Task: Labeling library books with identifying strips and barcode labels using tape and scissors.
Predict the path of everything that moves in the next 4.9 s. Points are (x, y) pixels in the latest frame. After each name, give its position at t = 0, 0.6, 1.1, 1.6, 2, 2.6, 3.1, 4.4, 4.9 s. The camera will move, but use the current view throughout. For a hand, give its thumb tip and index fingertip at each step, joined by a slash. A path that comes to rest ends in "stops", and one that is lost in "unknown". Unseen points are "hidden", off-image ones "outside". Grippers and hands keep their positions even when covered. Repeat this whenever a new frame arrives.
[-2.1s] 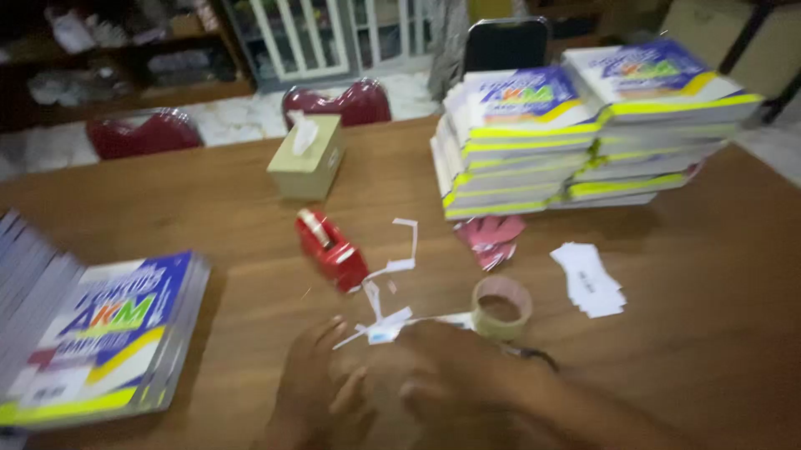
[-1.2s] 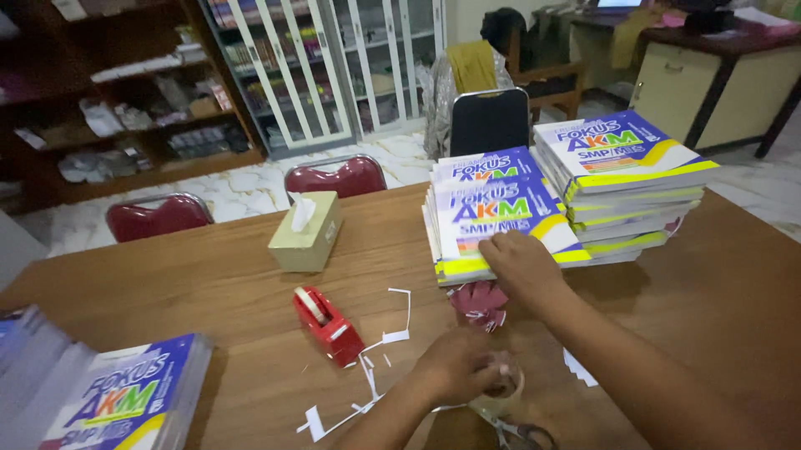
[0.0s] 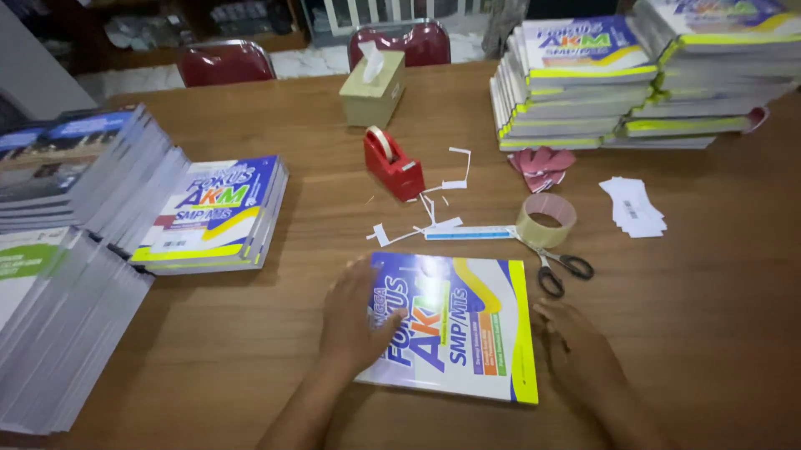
pink paper strip: hidden hidden hidden (534, 158) (540, 146) (462, 225) (447, 223) (373, 182) (393, 181)
black-handled scissors: (551, 261) (551, 261) (551, 261) (551, 261) (551, 261) (538, 262) (538, 273) (475, 207) (456, 238)
left hand: (399, 318)/(379, 271) (451, 352)/(425, 288) (515, 233)/(504, 212) (511, 236)/(505, 214) (497, 216)/(496, 204) (467, 223)/(463, 227) (454, 222)/(454, 224) (406, 168)/(406, 173) (425, 178)/(419, 169)
right hand: (544, 328)/(536, 308) (560, 291)/(560, 271) (549, 157)/(543, 148) (541, 173)/(545, 173) (544, 170)/(545, 163) (541, 268)/(551, 251) (557, 276)/(552, 281) (458, 230)/(453, 212) (437, 254)/(440, 243)

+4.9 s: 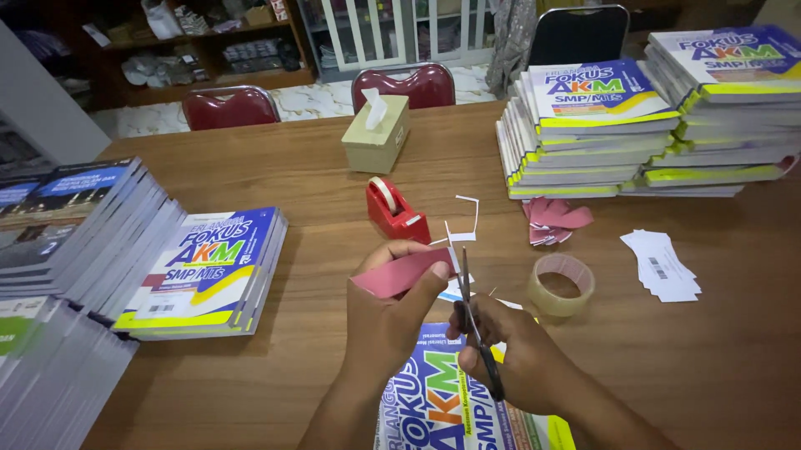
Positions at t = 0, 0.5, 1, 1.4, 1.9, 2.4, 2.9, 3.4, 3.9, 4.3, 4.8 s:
pink paper strip: (403, 273) (412, 276) (415, 278) (416, 279) (416, 280) (415, 278) (423, 266) (494, 268) (522, 292) (499, 354) (482, 325)
black-handled scissors: (472, 315) (475, 315) (475, 316) (473, 314) (472, 311) (470, 308) (487, 282) (584, 248) (612, 245) (562, 276) (540, 283)
left hand: (439, 272)/(432, 257) (450, 279)/(445, 268) (452, 282)/(447, 269) (452, 283)/(447, 268) (454, 284)/(445, 266) (453, 283)/(446, 266) (441, 263)/(448, 258) (461, 277)/(458, 255) (486, 343)/(494, 311) (498, 364)/(505, 347) (488, 340)/(489, 285)
right hand: (455, 355)/(456, 334) (457, 356)/(458, 339) (458, 354)/(459, 337) (455, 354)/(463, 343) (453, 356)/(467, 349) (450, 352)/(469, 351) (482, 292)/(462, 299) (529, 261)/(546, 255) (554, 271)/(564, 261) (516, 320)/(522, 312) (541, 322)/(502, 297)

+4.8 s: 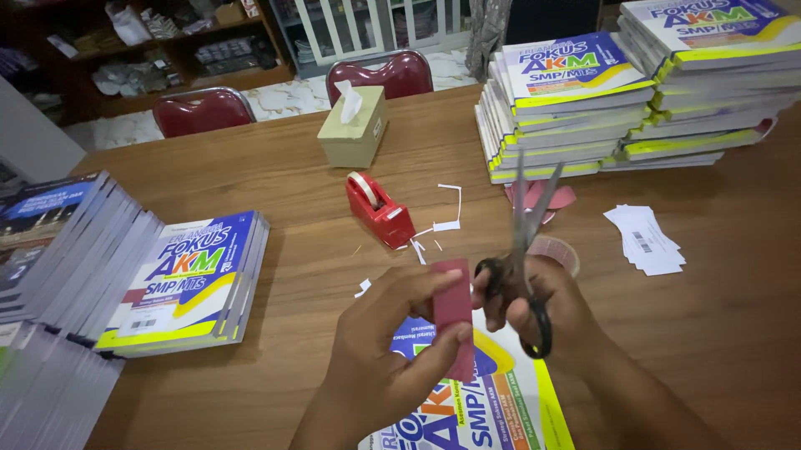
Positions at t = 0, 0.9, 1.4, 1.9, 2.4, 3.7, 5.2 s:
pink paper strip: (453, 319) (419, 281) (477, 356) (417, 321) (363, 304) (377, 304) (372, 295)
black-handled scissors: (519, 269) (526, 307) (589, 287) (551, 274) (444, 328) (452, 334) (461, 287)
left hand: (461, 334)/(457, 278) (432, 331)/(392, 242) (499, 343)/(392, 224) (461, 310)/(440, 248) (405, 287)/(375, 226) (419, 292)/(386, 233) (416, 284)/(383, 227)
right hand: (517, 310)/(481, 287) (480, 366)/(474, 331) (513, 321)/(523, 300) (488, 318)/(500, 299) (426, 384)/(429, 352) (432, 384)/(435, 352) (444, 308)/(454, 311)

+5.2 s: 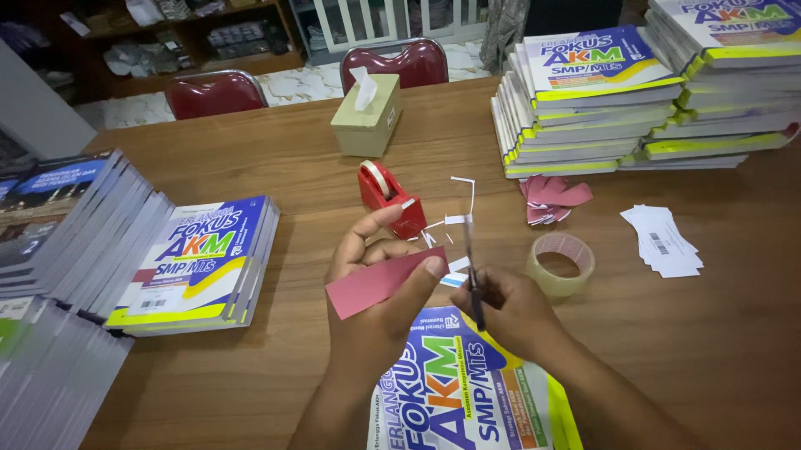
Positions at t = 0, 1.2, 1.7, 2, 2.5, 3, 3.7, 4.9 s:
pink paper strip: (386, 281) (449, 366) (446, 363) (446, 363) (451, 366) (498, 448) outside outside
black-handled scissors: (473, 278) (421, 296) stops
small blue and white ruler: hidden (470, 271) (473, 271) (471, 242) (558, 312) (574, 439) outside outside
left hand: (433, 271)/(401, 212) (459, 349)/(444, 327) unknown
right hand: (456, 298)/(465, 302) (507, 283)/(512, 281) (496, 291)/(508, 286) (498, 263)/(500, 253) (597, 346)/(601, 317) outside/(598, 433) outside outside

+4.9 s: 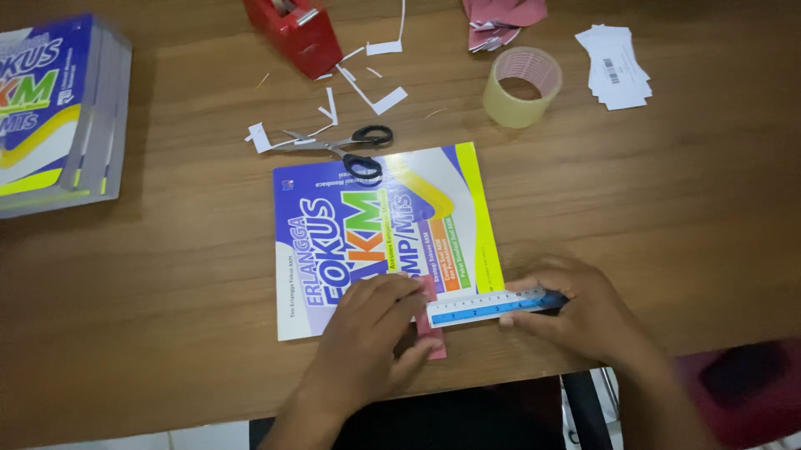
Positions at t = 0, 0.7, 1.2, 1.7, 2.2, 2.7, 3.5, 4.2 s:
pink paper strip: (429, 318) (431, 321) (432, 329) (431, 330) (433, 329) (432, 328) (431, 318) (403, 253)
small blue and white ruler: (493, 306) (498, 309) (499, 310) (498, 309) (499, 308) (506, 292) (471, 165) (471, 165)
red tape dispenser: (295, 31) (295, 31) (295, 31) (295, 31) (295, 31) (295, 31) (295, 31) (291, 1)
left hand: (443, 344)/(431, 301) (442, 345)/(429, 303) (446, 356)/(433, 301) (443, 355)/(432, 300) (445, 355)/(434, 300) (446, 357)/(430, 295) (416, 316)/(427, 293) (386, 252)/(397, 230)
right hand: (510, 329)/(510, 291) (512, 332)/(513, 301) (512, 332)/(514, 302) (513, 333)/(515, 302) (511, 331)/(516, 305) (528, 318)/(524, 285) (460, 136)/(469, 98) outside/(327, 14)

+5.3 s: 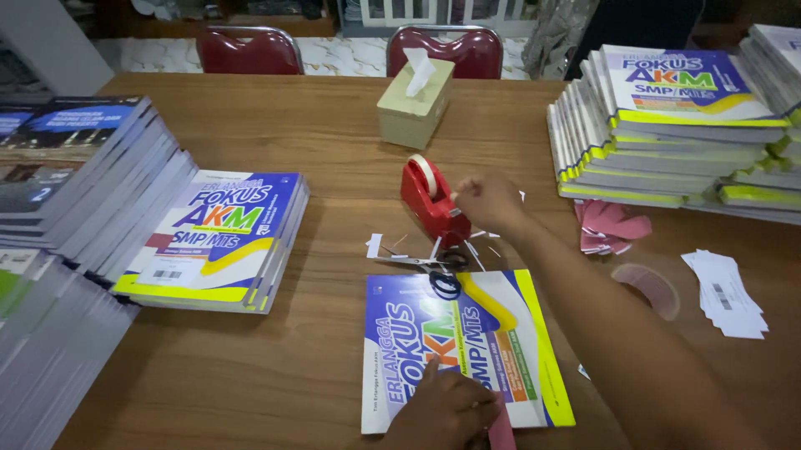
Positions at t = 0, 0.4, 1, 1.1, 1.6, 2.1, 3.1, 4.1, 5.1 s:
right hand: (459, 200)/(463, 198) (443, 205)/(438, 210) (449, 199)/(445, 197) (451, 198)/(455, 203) (456, 205)/(452, 204) (460, 203)/(460, 203) (455, 204)/(463, 207) (455, 213)/(469, 218) (469, 222)/(471, 227)

